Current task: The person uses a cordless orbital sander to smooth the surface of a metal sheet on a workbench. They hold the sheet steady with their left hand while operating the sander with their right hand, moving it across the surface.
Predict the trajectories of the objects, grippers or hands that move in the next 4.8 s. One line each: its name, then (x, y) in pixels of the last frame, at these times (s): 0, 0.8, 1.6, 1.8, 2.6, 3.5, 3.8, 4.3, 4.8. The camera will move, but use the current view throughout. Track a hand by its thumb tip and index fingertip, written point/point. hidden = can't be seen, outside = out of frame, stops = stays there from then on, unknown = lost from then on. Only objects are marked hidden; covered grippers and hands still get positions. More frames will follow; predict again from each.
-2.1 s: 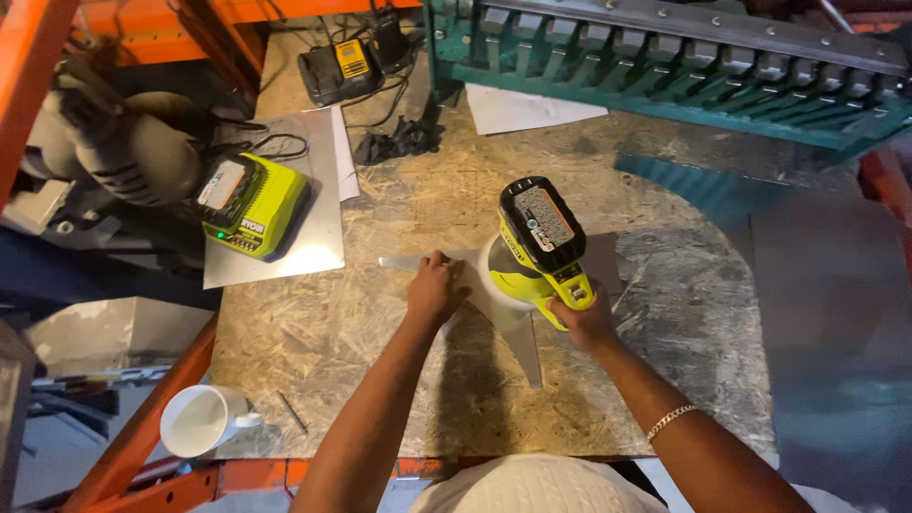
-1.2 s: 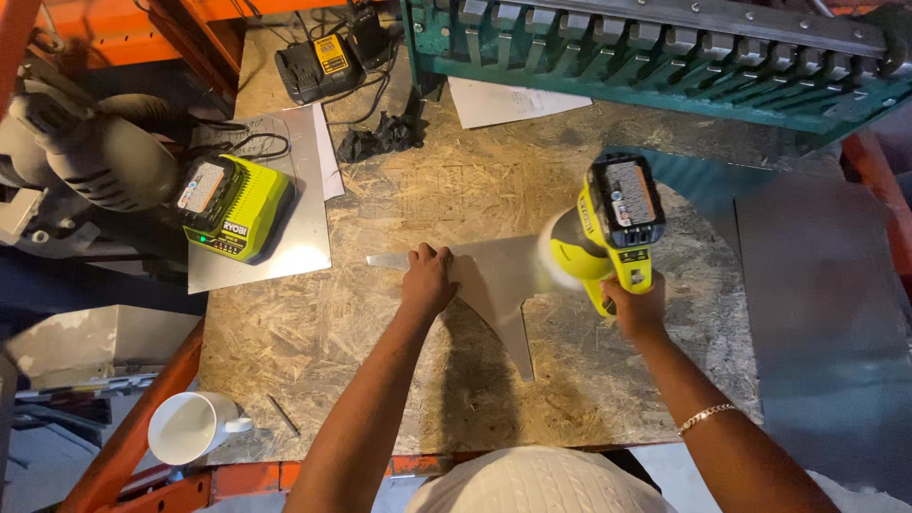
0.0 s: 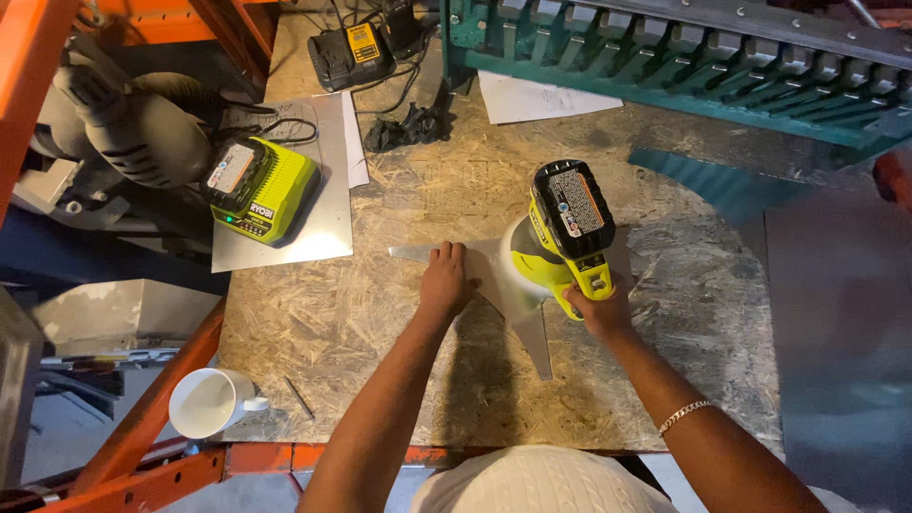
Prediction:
yellow-green cordless orbital sander: (561, 235) (608, 227) (589, 235) (569, 239) (585, 235) (621, 240) (596, 239) (585, 238) (586, 238)
left hand: (480, 284)/(461, 257) (475, 285)/(460, 264) (479, 288)/(463, 270) (478, 289)/(464, 269) (482, 291)/(465, 269) (479, 296)/(464, 270) (483, 294)/(468, 265) (512, 311)/(506, 302) (543, 357)/(541, 336)
right hand: (567, 293)/(574, 291) (604, 281)/(610, 277) (588, 292)/(595, 289) (575, 294)/(581, 290) (585, 292)/(591, 288) (615, 303)/(622, 297) (596, 296)/(600, 293) (585, 300)/(591, 296) (587, 299)/(593, 294)

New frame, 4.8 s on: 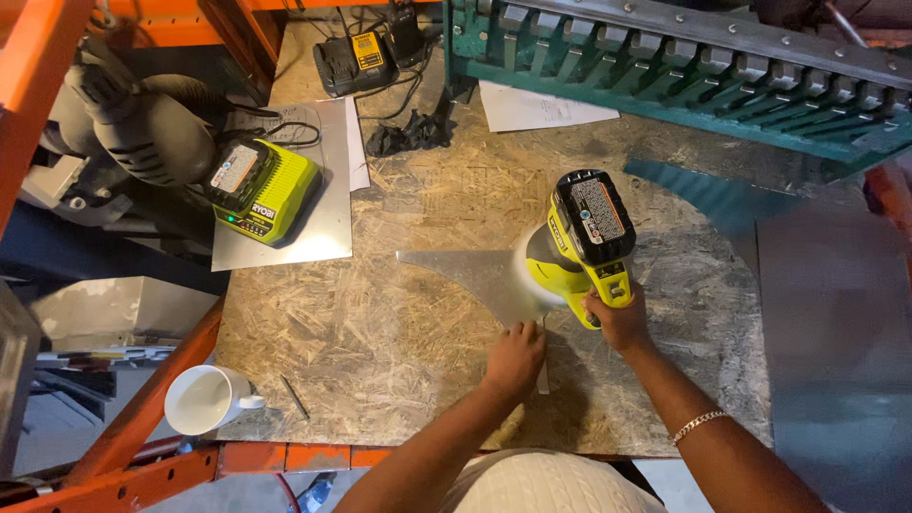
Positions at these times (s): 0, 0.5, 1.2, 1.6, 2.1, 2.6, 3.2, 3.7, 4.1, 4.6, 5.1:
yellow-green cordless orbital sander: (583, 244) (560, 247) (536, 252) (515, 246) (492, 238) (473, 235) (462, 228) (447, 227) (436, 223) (427, 217) (422, 218)
left hand: (540, 361)/(538, 340) (552, 373)/(541, 357) (553, 373)/(544, 348) (549, 368)/(540, 341) (549, 368)/(541, 346) (553, 368)/(548, 341) (552, 368)/(547, 341) (552, 370)/(546, 342) (552, 366)/(549, 340) stops
right hand: (583, 303)/(590, 299) (565, 300)/(570, 299) (554, 305)/(558, 298) (535, 299)/(535, 295) (515, 291)/(521, 282) (496, 286)/(509, 285) (487, 280)/(498, 277) (477, 279)/(494, 279) (467, 276)/(479, 277) (456, 271)/(470, 271) (453, 272)/(470, 268)

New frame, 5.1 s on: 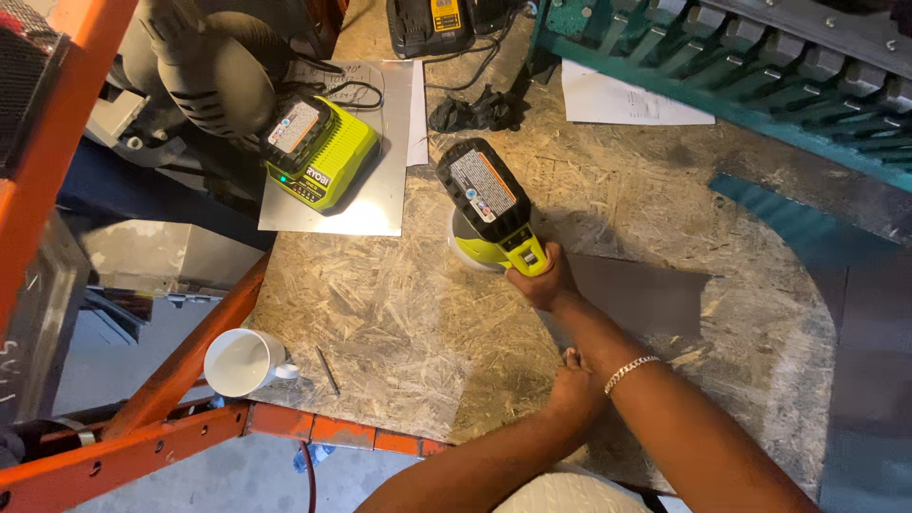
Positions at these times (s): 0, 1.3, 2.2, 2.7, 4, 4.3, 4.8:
yellow-green cordless orbital sander: (486, 208) (711, 285) (641, 278) (569, 251) (684, 265) (718, 278) (701, 285)
left hand: (598, 379)/(596, 348) (589, 387)/(590, 356) (592, 397)/(594, 365) (596, 394)/(592, 370) (589, 394)/(592, 362) (587, 403)/(595, 377) (596, 404)/(593, 384)
right hand: (510, 270)/(529, 271) (700, 341)/(706, 337) (638, 335)/(647, 332) (576, 310)/(584, 310) (670, 323)/(675, 320) (705, 332)/(715, 330) (690, 341)/(699, 335)

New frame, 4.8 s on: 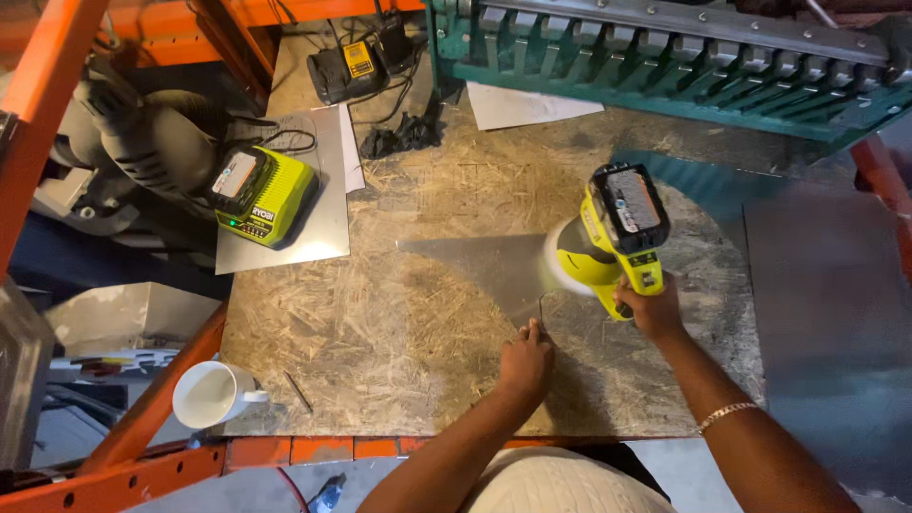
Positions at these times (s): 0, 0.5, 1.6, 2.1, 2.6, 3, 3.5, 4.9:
yellow-green cordless orbital sander: (611, 239) (545, 234) (542, 234) (595, 230) (605, 227) (552, 239) (494, 226) (620, 221)
left hand: (550, 367)/(545, 351) (549, 359)/(544, 335) (550, 368)/(543, 320) stops
right hand: (615, 290)/(620, 282) (559, 289)/(564, 281) (560, 281)/(566, 279) (607, 278)/(615, 277) (623, 277)/(629, 276) (575, 287)/(580, 283) (515, 275)/(527, 275) (631, 269)/(638, 267)

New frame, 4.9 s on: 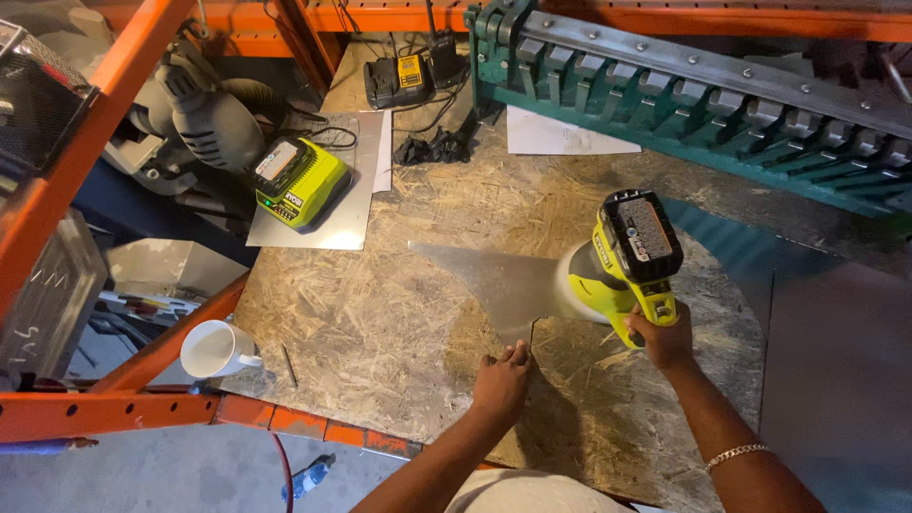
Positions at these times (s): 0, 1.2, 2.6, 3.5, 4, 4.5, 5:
yellow-green cordless orbital sander: (623, 266) (523, 254) (566, 253) (559, 256) (550, 274) (553, 300) (556, 337)
left hand: (526, 403)/(528, 347) (524, 387)/(532, 346) (467, 281)/(461, 280) (477, 290)/(467, 268) (477, 292)/(468, 265) (478, 292)/(467, 270) (476, 290)/(466, 273)
right hand: (625, 317)/(632, 317) (536, 300)/(540, 296) (580, 306)/(581, 301) (576, 307)/(576, 306) (567, 328)/(569, 323) (575, 357)/(576, 352) (581, 395)/(583, 389)

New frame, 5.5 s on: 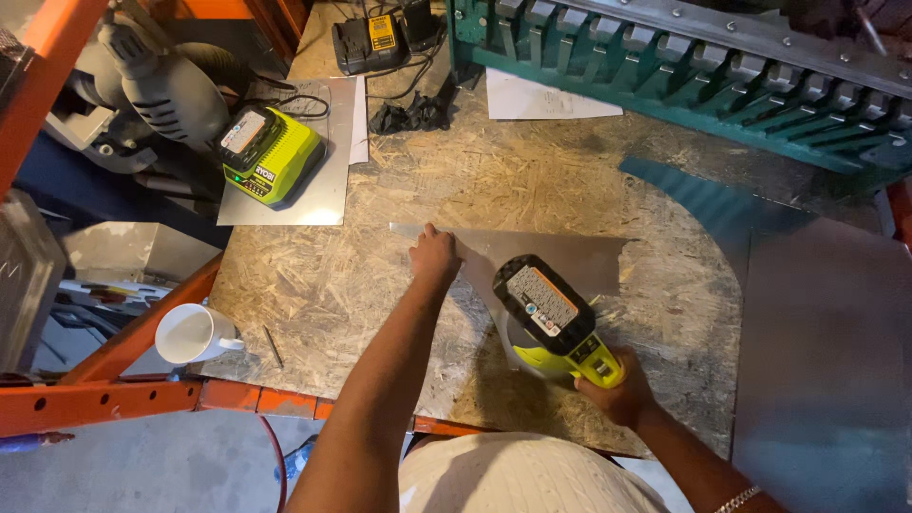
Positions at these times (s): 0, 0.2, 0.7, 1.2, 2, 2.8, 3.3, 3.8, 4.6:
yellow-green cordless orbital sander: (546, 321) (546, 321) (570, 265) (591, 239) (591, 237) (543, 226) (579, 232) (595, 236) (560, 235)
left hand: (463, 260)/(450, 243) (462, 259)/(448, 244) (457, 261)/(449, 245) (458, 260)/(449, 243) (458, 261)/(448, 239) (458, 262)/(448, 240) (459, 262)/(448, 239) (463, 264)/(450, 236) (495, 304)/(493, 281)
right hand: (575, 381)/(584, 377) (576, 382)/(582, 381) (583, 319)/(595, 316) (598, 293)/(602, 291) (599, 293)/(602, 288) (551, 277)/(557, 273) (587, 284)/(589, 278) (603, 287)/(607, 283) (574, 284)/(575, 284)

